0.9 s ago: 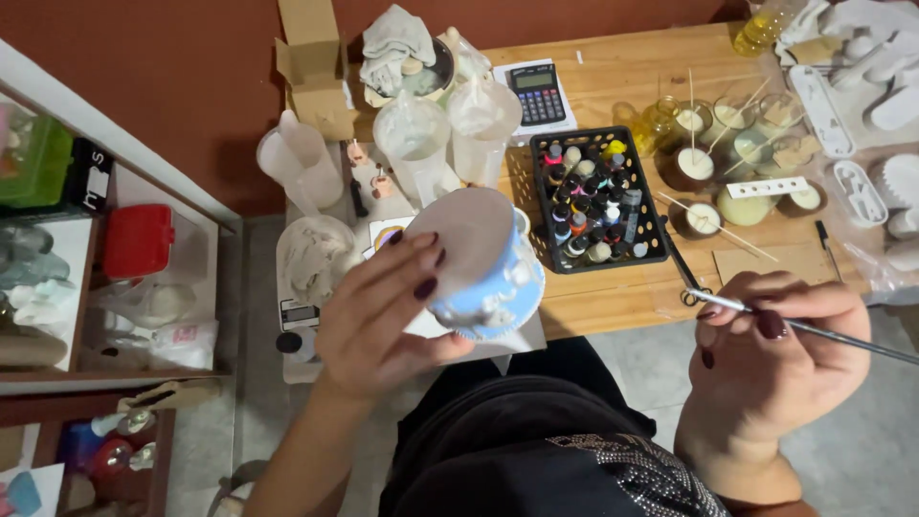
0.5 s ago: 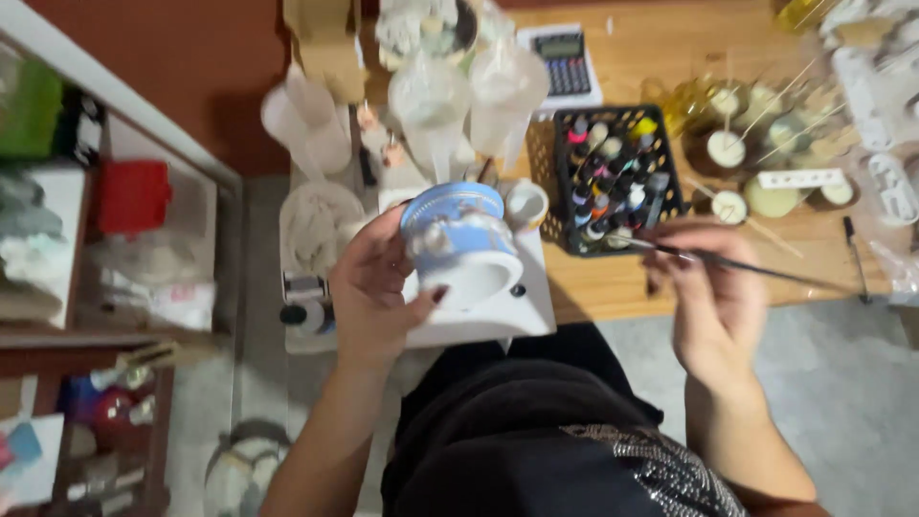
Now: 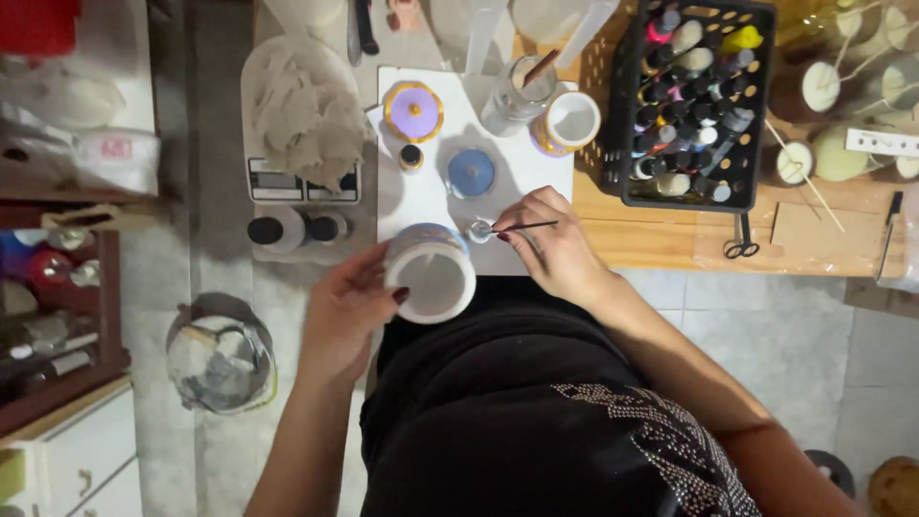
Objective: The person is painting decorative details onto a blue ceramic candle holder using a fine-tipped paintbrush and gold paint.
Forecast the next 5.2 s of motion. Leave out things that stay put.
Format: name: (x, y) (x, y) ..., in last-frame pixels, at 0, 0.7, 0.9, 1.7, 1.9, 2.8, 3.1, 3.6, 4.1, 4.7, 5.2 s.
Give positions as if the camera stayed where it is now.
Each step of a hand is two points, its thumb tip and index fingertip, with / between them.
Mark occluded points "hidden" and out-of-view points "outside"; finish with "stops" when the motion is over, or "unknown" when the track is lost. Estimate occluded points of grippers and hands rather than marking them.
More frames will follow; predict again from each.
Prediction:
blue ceramic candle holder: (429, 271) (445, 281) (471, 289) (611, 359) (615, 360) (614, 361) (613, 361) (610, 361) (608, 361) (604, 359) (603, 355)
black fine-tipped paintbrush: (523, 227) (510, 230) (629, 196) outside outside outside outside outside outside outside outside
left hand: (401, 297)/(391, 244) (420, 302)/(409, 247) (449, 319)/(444, 244) (571, 401)/(603, 277) (572, 402)/(605, 279) (571, 404)/(606, 281) (573, 404)/(603, 278) (569, 404)/(600, 278) (569, 403)/(598, 278) (566, 399)/(596, 279) (563, 396)/(592, 275)
right hand: (503, 238)/(501, 229) (501, 240)/(494, 228) (614, 207)/(615, 197) (814, 415)/(823, 400) (806, 421)/(813, 401) (816, 427)/(822, 406) (810, 429)/(811, 410) (800, 428)/(798, 404) (797, 426)/(799, 404) (802, 430)/(800, 406) (794, 424)/(792, 401)

